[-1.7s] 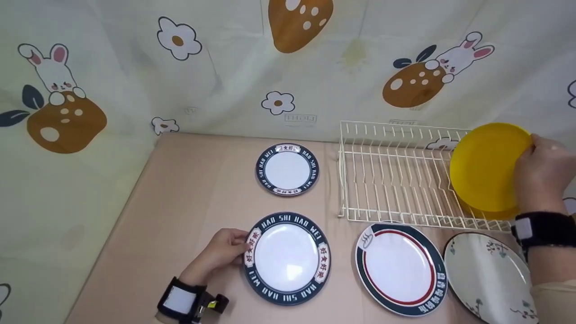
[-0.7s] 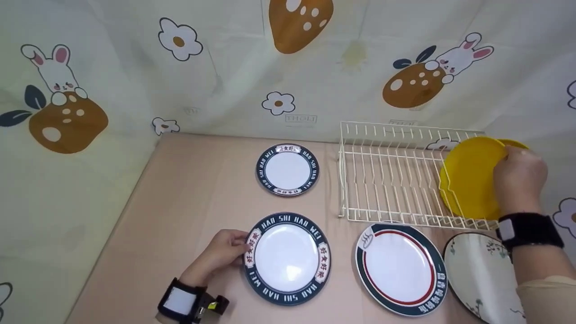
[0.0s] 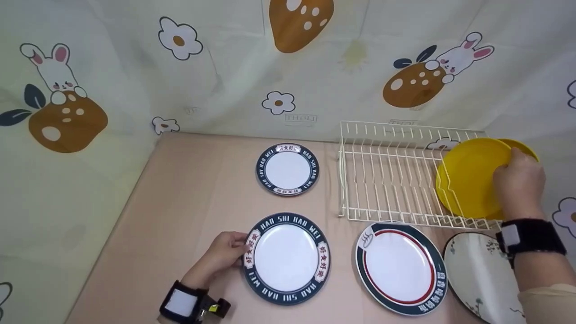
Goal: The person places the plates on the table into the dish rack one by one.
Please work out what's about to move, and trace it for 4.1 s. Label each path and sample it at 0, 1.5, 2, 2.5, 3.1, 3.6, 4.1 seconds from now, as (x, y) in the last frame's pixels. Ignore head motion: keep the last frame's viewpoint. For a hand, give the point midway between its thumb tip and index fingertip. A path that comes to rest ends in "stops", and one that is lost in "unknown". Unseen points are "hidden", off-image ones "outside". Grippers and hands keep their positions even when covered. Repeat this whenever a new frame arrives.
large blue-rimmed lettered plate: (286, 258) (277, 225) (284, 197) (312, 193) (333, 198) (337, 199) (344, 199)
left hand: (247, 245) (232, 222) (237, 202) (262, 193) (284, 195) (289, 196) (291, 199)
right hand: (510, 160) (451, 184) (411, 196) (379, 198) (371, 200) (375, 201) (385, 200)

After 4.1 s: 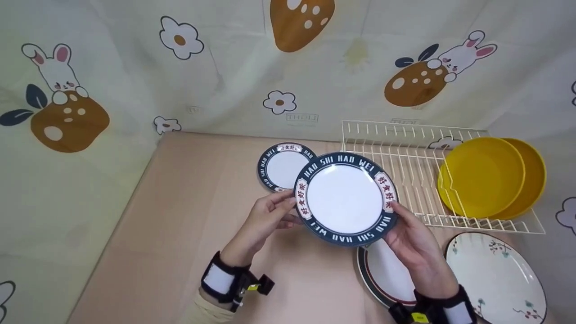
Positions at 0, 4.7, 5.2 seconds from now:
large blue-rimmed lettered plate: (346, 199) (495, 157) (487, 155)
small blue-rimmed lettered plate: (288, 169) (275, 181) (267, 185)
left hand: (292, 199) (243, 188) (234, 192)
right hand: (386, 200) (540, 153) (528, 139)

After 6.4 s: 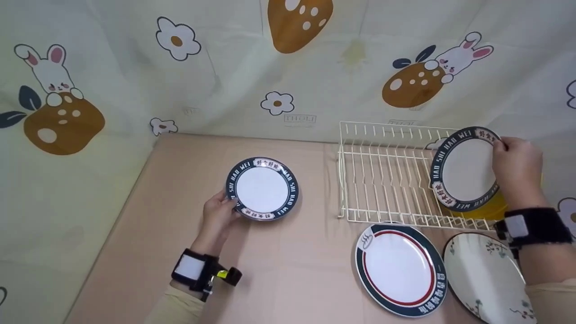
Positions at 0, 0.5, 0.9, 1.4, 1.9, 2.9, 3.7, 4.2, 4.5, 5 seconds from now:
large blue-rimmed lettered plate: (468, 169) (466, 172) (460, 176) (457, 176) (456, 175) (457, 175) stops
small blue-rimmed lettered plate: (262, 189) (262, 188) (261, 191) (265, 195) (264, 196) (264, 197) (264, 197) (264, 195) (266, 194) (282, 181)
left hand: (229, 196) (228, 196) (228, 199) (231, 201) (230, 203) (231, 204) (229, 206) (231, 205) (232, 203) (246, 191)
right hand: (495, 141) (491, 145) (481, 154) (476, 153) (476, 150) (482, 159) (486, 149) (468, 150) (444, 160) (402, 175)

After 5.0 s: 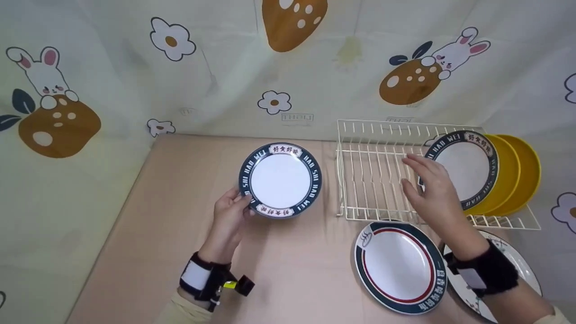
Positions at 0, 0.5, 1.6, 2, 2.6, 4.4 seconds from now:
small blue-rimmed lettered plate: (280, 180) (310, 171) (339, 178) (341, 182) (347, 183) (442, 155)
left hand: (244, 191) (271, 181) (298, 185) (301, 188) (307, 188) (297, 202)
right hand: (400, 173) (372, 174) (372, 181) (374, 184) (381, 184) (475, 149)

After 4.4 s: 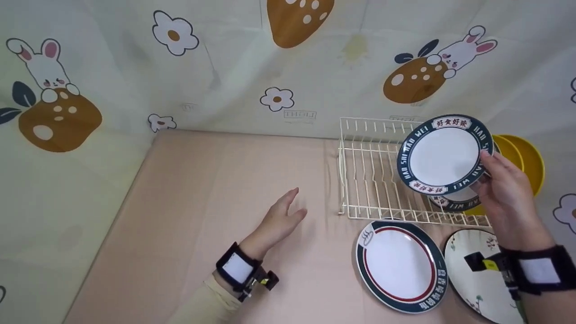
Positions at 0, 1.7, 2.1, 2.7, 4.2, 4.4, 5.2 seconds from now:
small blue-rimmed lettered plate: (445, 155) (439, 163) (433, 168) (426, 175) (420, 175) stops
left hand: (299, 200) (343, 176) stops
right hand: (479, 150) (463, 153) unknown

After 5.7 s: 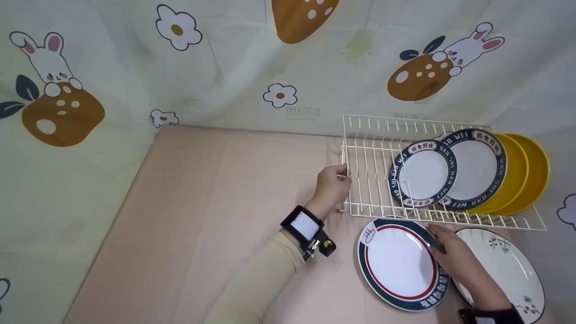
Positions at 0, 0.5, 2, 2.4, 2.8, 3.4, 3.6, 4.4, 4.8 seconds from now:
teal-rimmed plate with red ring: (403, 264) (403, 264) (418, 277) (428, 281) (426, 278) (438, 228) (439, 211) (436, 156) (435, 146)
right hand: (424, 239) (421, 238) (445, 254) (451, 253) (453, 245) (472, 197) (474, 182) (472, 126) (459, 124)

